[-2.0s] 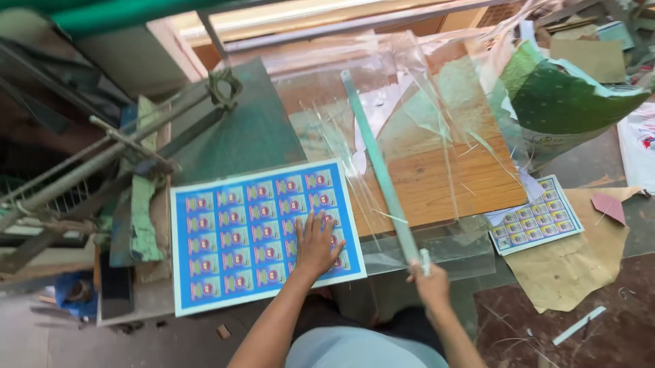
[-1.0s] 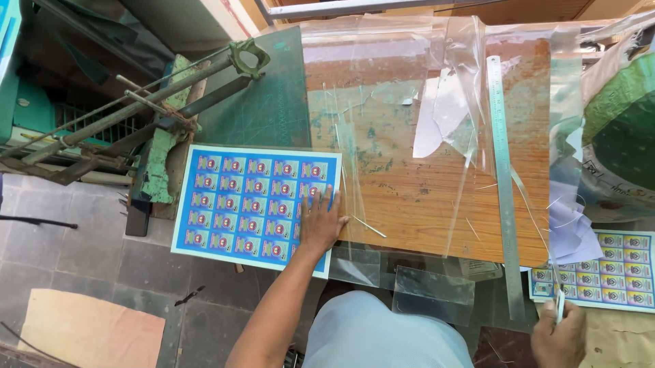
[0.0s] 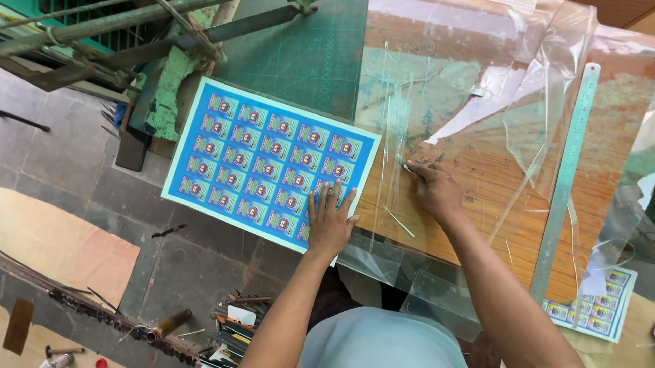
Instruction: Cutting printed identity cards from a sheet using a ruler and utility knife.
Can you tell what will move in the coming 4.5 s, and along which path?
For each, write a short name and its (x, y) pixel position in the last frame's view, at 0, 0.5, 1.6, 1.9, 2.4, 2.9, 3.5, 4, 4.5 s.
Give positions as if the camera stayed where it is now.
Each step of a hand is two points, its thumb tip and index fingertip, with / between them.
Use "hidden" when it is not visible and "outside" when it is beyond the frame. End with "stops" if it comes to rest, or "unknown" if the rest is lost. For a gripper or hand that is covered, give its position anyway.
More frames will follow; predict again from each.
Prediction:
blue laminated ID card sheet: (268, 170) (268, 170) (268, 170) (268, 170) (280, 175) (280, 181) (283, 183) (267, 179) (267, 179)
white utility knife: (416, 172) (400, 175) (471, 201) (475, 196) stops
bunch of clear laminate offcuts: (393, 153) (389, 155) (396, 138) (399, 138) (401, 145) (401, 147) (574, 334) outside (627, 92)
left hand: (358, 220)/(354, 190) (379, 168)/(374, 159) (394, 149)/(388, 150) (395, 150)/(389, 151) (362, 180)/(355, 161) (339, 185)/(324, 153) (340, 186)/(327, 153) (363, 191)/(346, 163) (381, 194)/(360, 165)
right hand: (416, 177)/(410, 167) (411, 189)/(402, 171) (421, 186)/(436, 173) (395, 167)/(401, 166) (406, 166)/(411, 170) (407, 145)/(415, 151) (612, 362)/(616, 359) outside (603, 85)/(632, 70)

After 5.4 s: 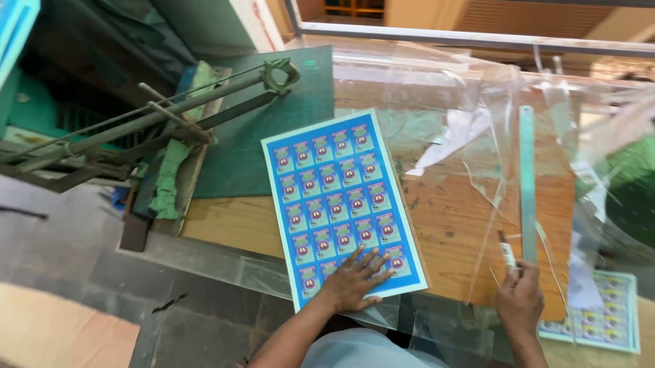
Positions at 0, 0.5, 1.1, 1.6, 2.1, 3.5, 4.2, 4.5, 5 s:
blue laminated ID card sheet: (338, 208) (344, 206) (351, 210) (344, 204) (335, 205) stops
long steel ruler: (528, 199) (524, 232) (492, 201) (393, 188) (405, 192) (405, 188) (403, 186) (401, 183) (393, 177)
white utility knife: (509, 256) (542, 324) (492, 317) (409, 285) (414, 303) (417, 297) (420, 297) (419, 296) (412, 291)
left hand: (381, 300)/(392, 270) (360, 271)/(360, 227) (377, 220)/(375, 190) (392, 187)/(388, 141) (403, 188)/(395, 133) (403, 190)/(397, 134) (403, 191)/(395, 136) (404, 189)/(396, 138) (392, 189)/(387, 128)
right hand: (507, 268)/(514, 267) (510, 320)/(535, 338) (474, 307)/(485, 319) (396, 288)/(413, 291) (410, 310)/(425, 296) (402, 301)/(419, 299) (405, 300)/(421, 298) (404, 299)/(421, 297) (407, 294)/(416, 294)

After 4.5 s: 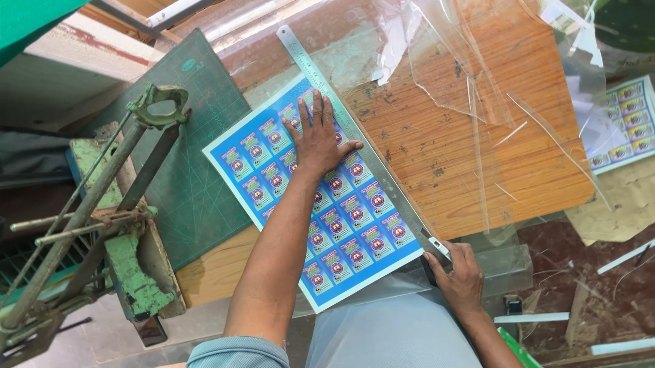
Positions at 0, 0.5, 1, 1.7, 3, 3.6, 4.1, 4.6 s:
long steel ruler: (358, 146) (348, 143) (347, 138) (345, 137) (336, 130) (349, 143) (359, 154) (367, 154)
white utility knife: (440, 248) (433, 246) (378, 122) (363, 110) (310, 76) (336, 118) (391, 198) (429, 255)
left hand: (365, 147)/(324, 97) (353, 155)/(308, 94) (356, 156)/(309, 92) (355, 155)/(308, 91) (350, 153)/(305, 92) (347, 151)/(307, 93) (352, 152)/(309, 98) (353, 145)/(320, 112)
right hand: (427, 255)/(443, 243) (428, 249)/(436, 241) (380, 130)/(374, 129) (365, 118)/(359, 112) (313, 91)/(307, 67) (344, 139)/(335, 110) (399, 215)/(390, 191) (436, 273)/(429, 250)

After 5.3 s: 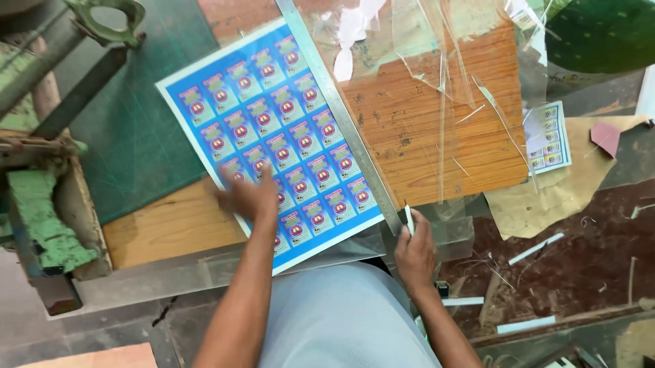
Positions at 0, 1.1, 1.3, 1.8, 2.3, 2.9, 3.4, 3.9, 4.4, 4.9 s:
blue laminated ID card sheet: (276, 151) (216, 190) (221, 187) (218, 184) (218, 184) (221, 185) (216, 183) stops
long steel ruler: (341, 114) (382, 121) (323, 127) (264, 140) (267, 140) (290, 121) stops
white utility knife: (409, 220) (464, 232) (421, 231) (371, 189) (510, 124) (441, 180) (353, 210) (362, 215) stops
long thin laminate strip: (366, 143) (366, 143) (366, 143) (366, 143) (448, 169) (377, 131) stops
left hand: (271, 163)/(217, 163) (173, 137)/(165, 122) (195, 125)/(181, 100) (285, 160)/(253, 128) (287, 160)/(253, 125) (305, 160)/(282, 108) (314, 152)/(281, 101) (312, 148)/(271, 89) stops
right hand: (405, 227)/(413, 212) (447, 235)/(441, 229) (404, 236)/(395, 233) (353, 195)/(368, 191) (488, 130)/(508, 131) (427, 179)/(434, 177) (346, 224)/(355, 200) (354, 224)/(362, 208) stops

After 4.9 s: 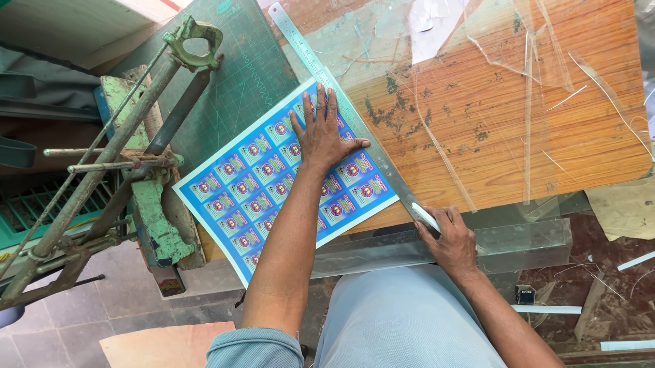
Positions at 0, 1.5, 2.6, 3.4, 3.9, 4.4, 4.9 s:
long steel ruler: (353, 125) (354, 123) (356, 125) (363, 124) (370, 131) (369, 138) (350, 122)
white utility knife: (425, 217) (426, 212) (398, 107) (324, 75) (359, 126) (425, 225) (420, 218)
left hand: (373, 148)/(332, 91) (373, 152)/(332, 90) (371, 150)/(326, 89) (362, 151)/(320, 89) (363, 150)/(323, 89) (367, 150)/(322, 86) (271, 231)/(231, 252)
right hand: (417, 226)/(425, 211) (422, 218)/(427, 209) (405, 110)/(409, 94) (326, 90)/(322, 66) (363, 145)/(357, 117) (437, 243)/(423, 214) (406, 228)/(422, 212)

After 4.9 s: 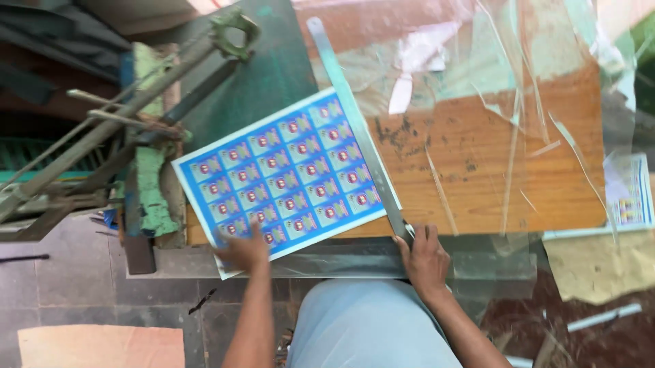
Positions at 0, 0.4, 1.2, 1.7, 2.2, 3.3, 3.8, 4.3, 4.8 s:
blue laminated ID card sheet: (285, 182) (287, 188) (222, 133) (222, 163) (232, 146) (239, 138) (237, 140) (234, 143) (286, 149)
long steel ruler: (360, 133) (371, 142) (425, 127) stops
white utility knife: (410, 231) (421, 235) (462, 213) (571, 144) (610, 102) (462, 152) (558, 91) (558, 69) (497, 175)
bunch of thin plastic trimmings: hidden hidden (557, 177) (557, 156) (654, 91) hidden hidden hidden hidden
narrow clear laminate strip: hidden hidden hidden hidden (480, 192) (429, 131) (521, 140) (510, 113) hidden
left hand: (260, 214)/(214, 224) (206, 239)/(200, 238) outside (33, 156)/(34, 156) (79, 81)/(79, 87) (84, 67)/(88, 74) unknown
right hand: (396, 237)/(413, 226) (409, 238)/(419, 227) (443, 210)/(440, 190) (547, 132)/(535, 139) (602, 102)/(613, 101) (444, 156)/(436, 163) (542, 90)/(540, 111) (520, 79)/(555, 84) (481, 177)/(499, 166)

